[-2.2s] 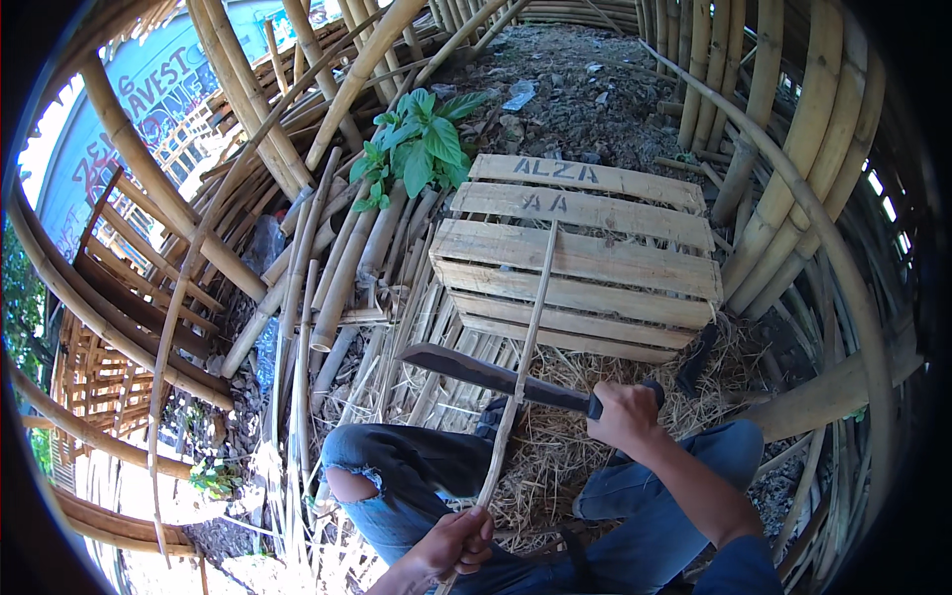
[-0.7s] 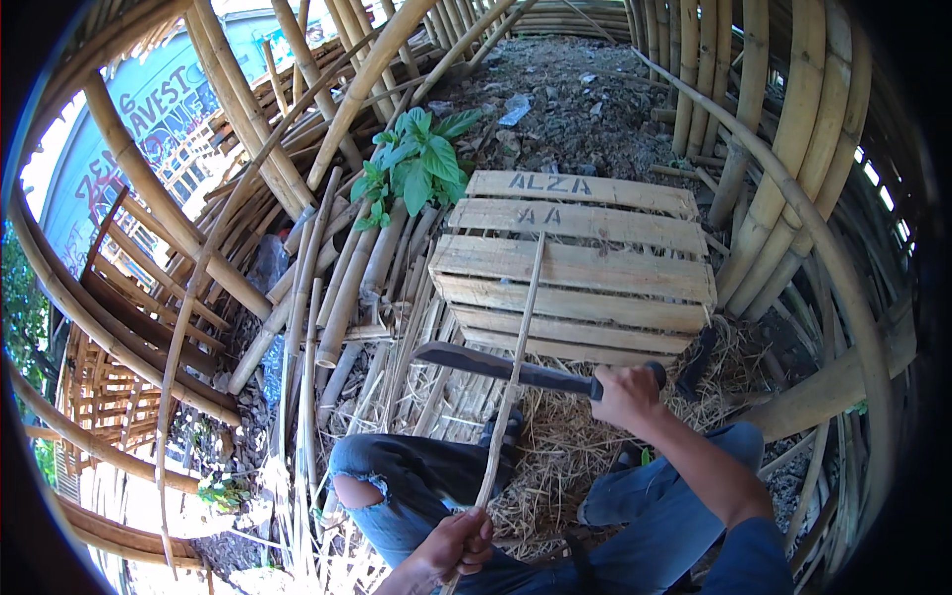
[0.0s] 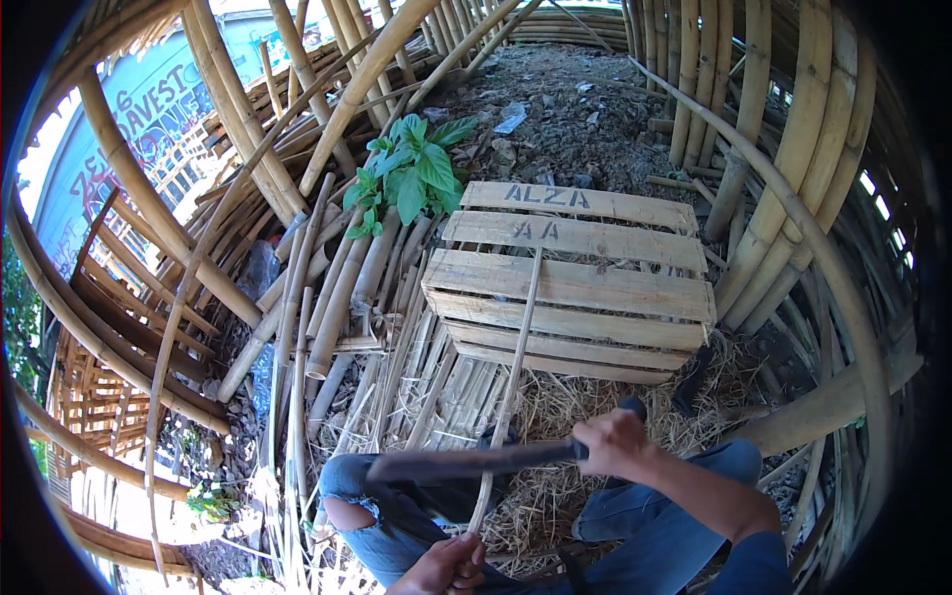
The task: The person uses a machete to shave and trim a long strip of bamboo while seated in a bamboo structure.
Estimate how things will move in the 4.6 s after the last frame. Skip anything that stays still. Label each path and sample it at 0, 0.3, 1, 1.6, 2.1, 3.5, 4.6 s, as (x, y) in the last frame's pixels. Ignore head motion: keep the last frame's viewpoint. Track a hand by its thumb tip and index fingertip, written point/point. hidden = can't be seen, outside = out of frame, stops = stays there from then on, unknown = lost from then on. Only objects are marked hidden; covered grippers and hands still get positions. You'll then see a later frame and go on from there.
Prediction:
machete with dark handle: (509, 458) (540, 372) (545, 368) (534, 432) (546, 368) (556, 373) (586, 333)
right hand: (582, 442)/(589, 435) (600, 398)/(606, 388) (608, 399)/(612, 386) (608, 403)/(616, 394) (606, 405)/(612, 397) (613, 405)/(618, 394) (633, 384)/(638, 380)

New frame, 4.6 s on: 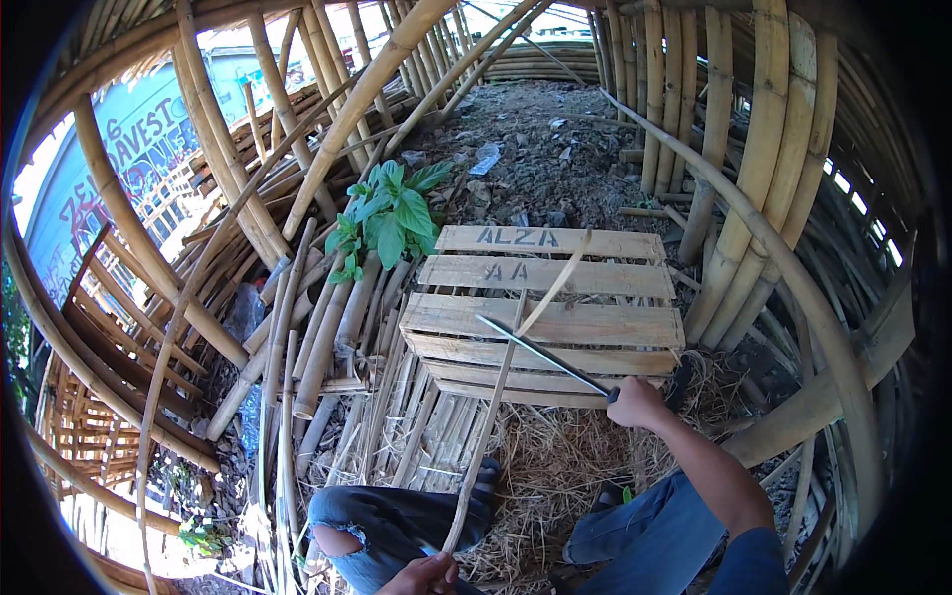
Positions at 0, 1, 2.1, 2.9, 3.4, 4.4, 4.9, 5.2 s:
machete with dark handle: (562, 364) (562, 401) (567, 367) (566, 387) (588, 335) (481, 511) (469, 533) (475, 516)
long thin bamboo strip: (491, 422) (495, 420) (491, 419) (490, 418) (496, 420) (496, 466) stops
left hand: (443, 556)/(444, 579) (448, 549)/(451, 573) (443, 546)/(448, 570) (447, 546)/(450, 571) (445, 544)/(451, 568) (469, 554)/(480, 579) stops
right hand: (612, 410)/(617, 405) (624, 411)/(630, 401) (618, 407)/(626, 399) (626, 405)/(628, 390) (632, 379)/(636, 378) (554, 523)/(561, 510) (547, 534)/(554, 524) (549, 524)/(561, 513)

